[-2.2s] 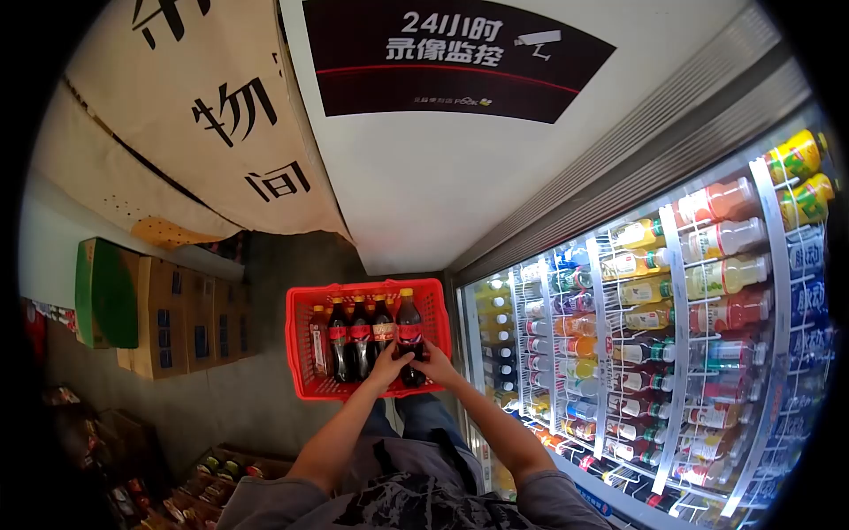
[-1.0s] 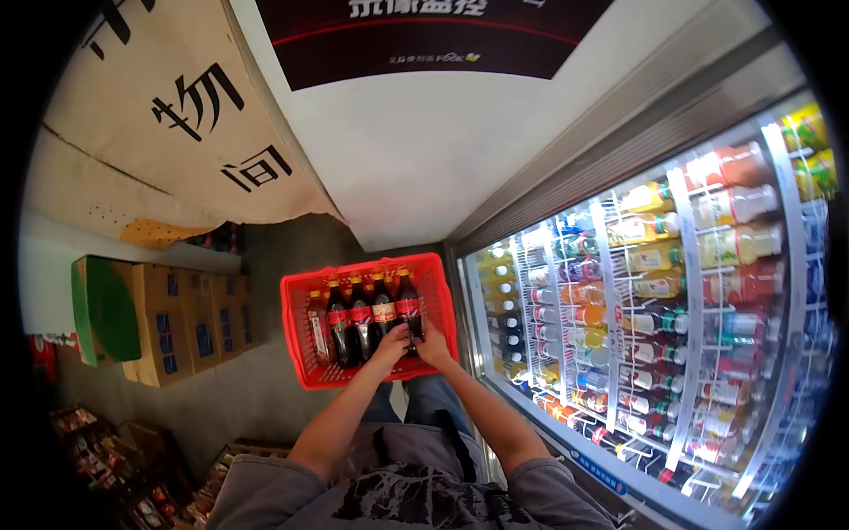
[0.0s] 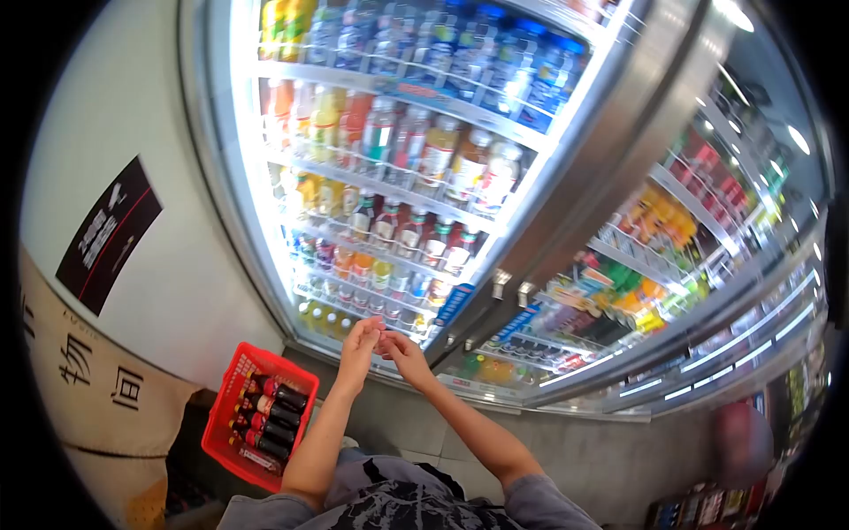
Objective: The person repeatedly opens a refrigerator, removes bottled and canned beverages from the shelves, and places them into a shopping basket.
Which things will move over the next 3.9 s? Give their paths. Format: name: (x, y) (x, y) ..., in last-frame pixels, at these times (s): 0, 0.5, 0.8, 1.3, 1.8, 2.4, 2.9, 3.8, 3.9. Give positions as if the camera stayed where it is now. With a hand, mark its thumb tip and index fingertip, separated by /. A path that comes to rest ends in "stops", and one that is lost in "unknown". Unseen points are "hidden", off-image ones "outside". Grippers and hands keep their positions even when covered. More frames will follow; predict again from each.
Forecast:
glass refrigerator door: (643, 252) (643, 252) (643, 252) (643, 252) (655, 265) (665, 276) (646, 363) (712, 465) (722, 440)
left hand: (374, 331)/(380, 320) (487, 337)/(487, 315) (493, 334)/(499, 318) (498, 316)/(507, 309) (472, 332)/(483, 318) (466, 375)/(476, 363) (533, 458)/(541, 458) (614, 502)/(619, 510) (609, 480)/(615, 486)
right hand: (385, 341)/(378, 334) (527, 327)/(523, 319) (518, 318)/(508, 319) (508, 301)/(496, 313) (507, 302)/(500, 318) (507, 348)/(500, 362) (543, 485)/(534, 487) outside (616, 512)/(624, 508)

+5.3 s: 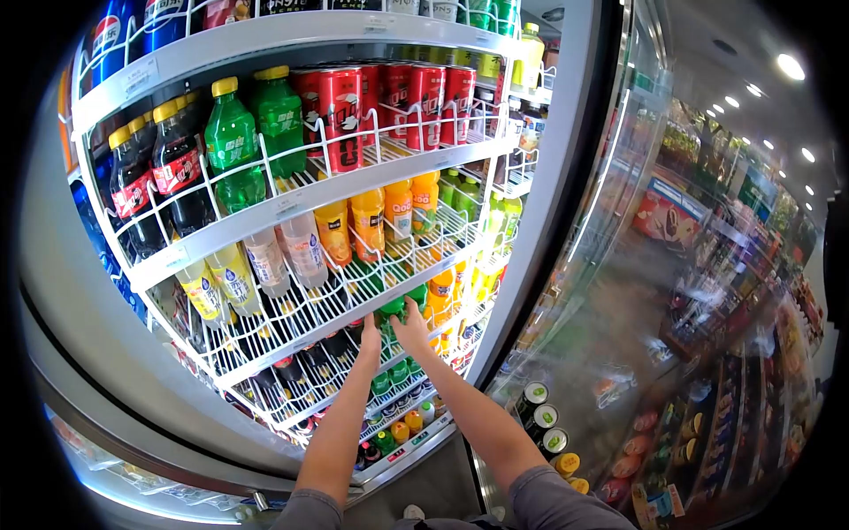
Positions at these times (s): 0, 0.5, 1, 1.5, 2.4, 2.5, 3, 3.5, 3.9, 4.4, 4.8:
green Sprite bottle with yellow cap: (395, 299) (401, 316) (435, 389) (468, 470) outside outside outside outside outside outside outside
left hand: (366, 308)/(369, 308) (372, 330)/(384, 321) (440, 420)/(421, 397) (456, 481)/(454, 458) outside outside outside outside outside outside outside
right hand: (391, 316)/(407, 295) (390, 331)/(418, 313) (438, 389)/(455, 373) (470, 480)/(470, 449) outside outside outside outside outside outside outside

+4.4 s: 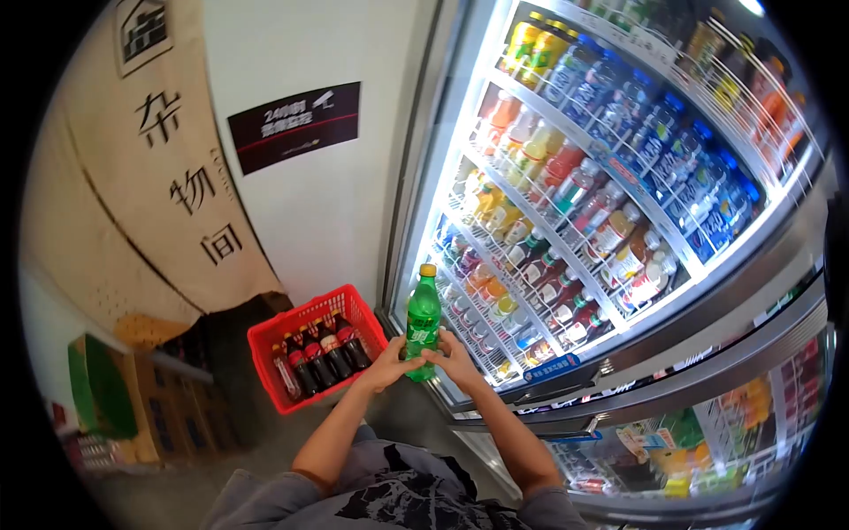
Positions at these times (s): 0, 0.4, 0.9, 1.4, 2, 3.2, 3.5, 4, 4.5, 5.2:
green Sprite bottle with yellow cap: (423, 323) (361, 363) (316, 344) (299, 353) (293, 373) (280, 362) stops
left hand: (425, 358)/(420, 335) (373, 397)/(357, 376) (315, 371)/(311, 355) (296, 368)/(293, 360) (294, 377)/(287, 378) (273, 363)/(269, 353) (284, 325)/(285, 312) (462, 389)/(466, 372) (562, 421)/(572, 402) (544, 414)/(556, 406)
right hand: (424, 352)/(428, 328) (368, 393)/(362, 370) (311, 364)/(310, 351) (293, 366)/(298, 357) (288, 373)/(292, 370) (292, 346)/(293, 343) (318, 325)/(318, 319) (496, 389)/(494, 387) (585, 421)/(595, 414) (587, 390)/(580, 399)

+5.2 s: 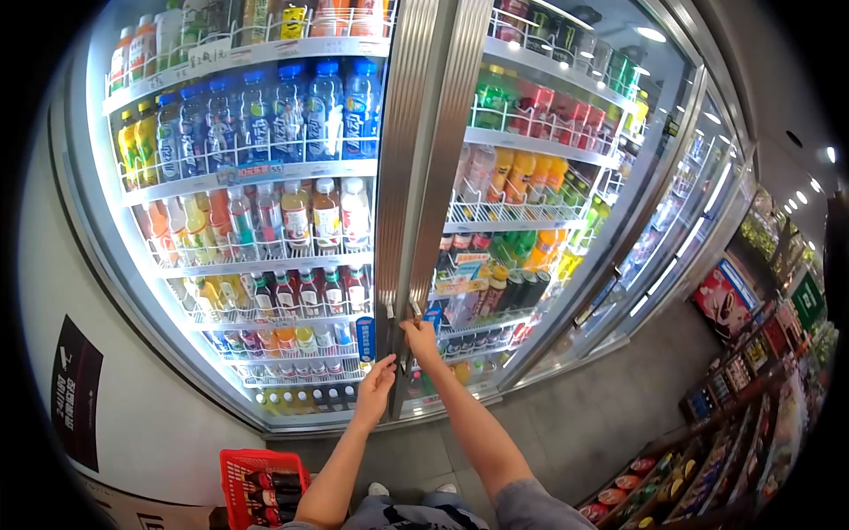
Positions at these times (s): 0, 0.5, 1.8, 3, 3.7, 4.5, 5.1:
glass refrigerator door: (537, 212) (536, 210) (667, 354) (695, 296) stops
green Sprite bottle with yellow cap: hidden hidden hidden (530, 244) (530, 244) (530, 232) (549, 264)
left hand: (392, 373)/(393, 358) (359, 396)/(365, 380) (584, 463)/(591, 472) (540, 329)/(554, 331) (515, 258)/(524, 267) (508, 270)/(510, 268) (533, 293)/(520, 267)
right hand: (401, 321)/(405, 331) (403, 322)/(404, 332) (625, 498)/(637, 489) (575, 342)/(574, 334) (553, 275)/(548, 270) (529, 234)/(539, 228) (560, 250)/(567, 251)

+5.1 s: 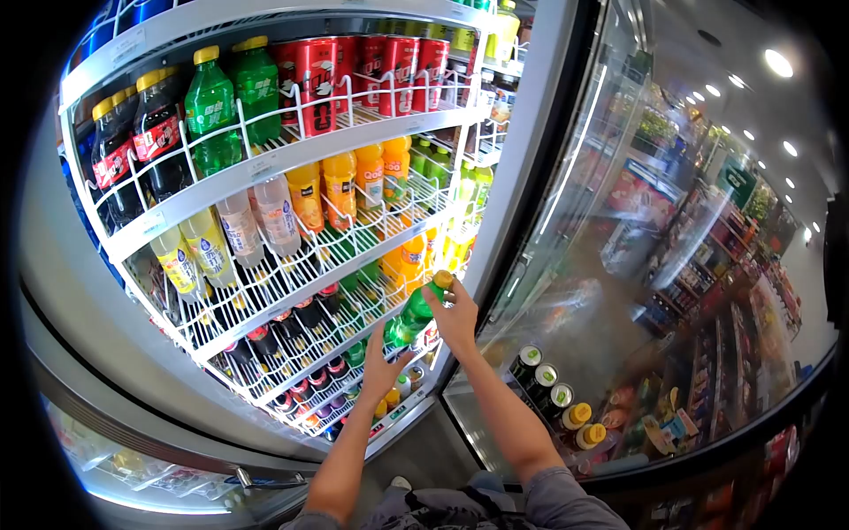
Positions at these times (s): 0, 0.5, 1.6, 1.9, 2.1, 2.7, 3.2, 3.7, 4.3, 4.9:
green Sprite bottle with yellow cap: (419, 310) (449, 369) (410, 525) outside outside outside outside outside outside outside
left hand: (412, 355)/(382, 322) (458, 401)/(444, 378) outside outside outside outside outside outside outside outside
right hand: (428, 290)/(441, 281) (458, 376)/(460, 356) outside/(425, 526) outside outside outside outside outside outside outside

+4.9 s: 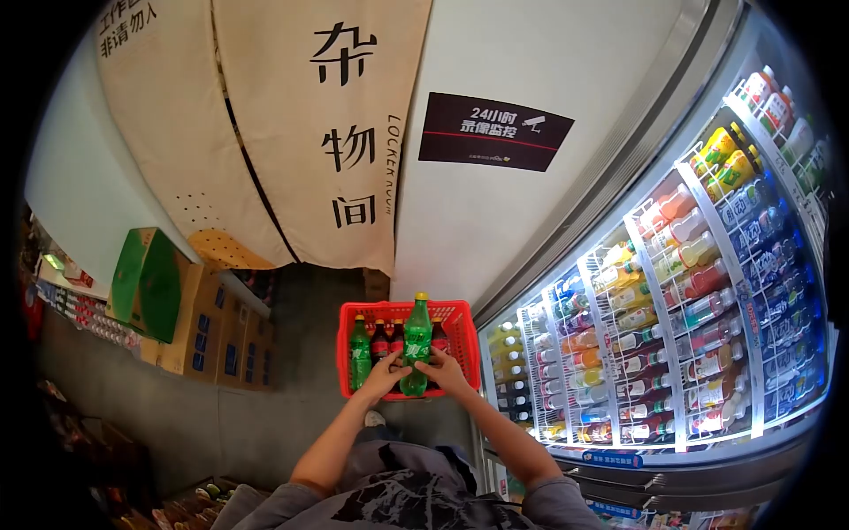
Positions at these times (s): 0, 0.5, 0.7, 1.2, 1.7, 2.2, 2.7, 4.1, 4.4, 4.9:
glass refrigerator door: (650, 518) (650, 518) (650, 518) (650, 518) (650, 518) (650, 518) (650, 518) (650, 518) outside outside
green Sprite bottle with yellow cap: (417, 344) (388, 344) (383, 348) (380, 345) (380, 347) (396, 354) stops
left hand: (410, 370)/(404, 350) (385, 366)/(375, 354) (383, 370)/(372, 358) (385, 371)/(377, 361) (381, 374)/(376, 363) (383, 362)/(382, 350) (481, 377)/(487, 365) (605, 477)/(612, 477) (586, 471)/(594, 473) (579, 511)/(589, 511)
right hand: (417, 363)/(422, 346) (387, 358)/(395, 349) (383, 357)/(390, 351) (380, 359)/(389, 352) (380, 359)/(396, 349) (407, 353)/(420, 345) (515, 382)/(519, 370) (645, 511)/(624, 505) (644, 511)/(623, 502) outside

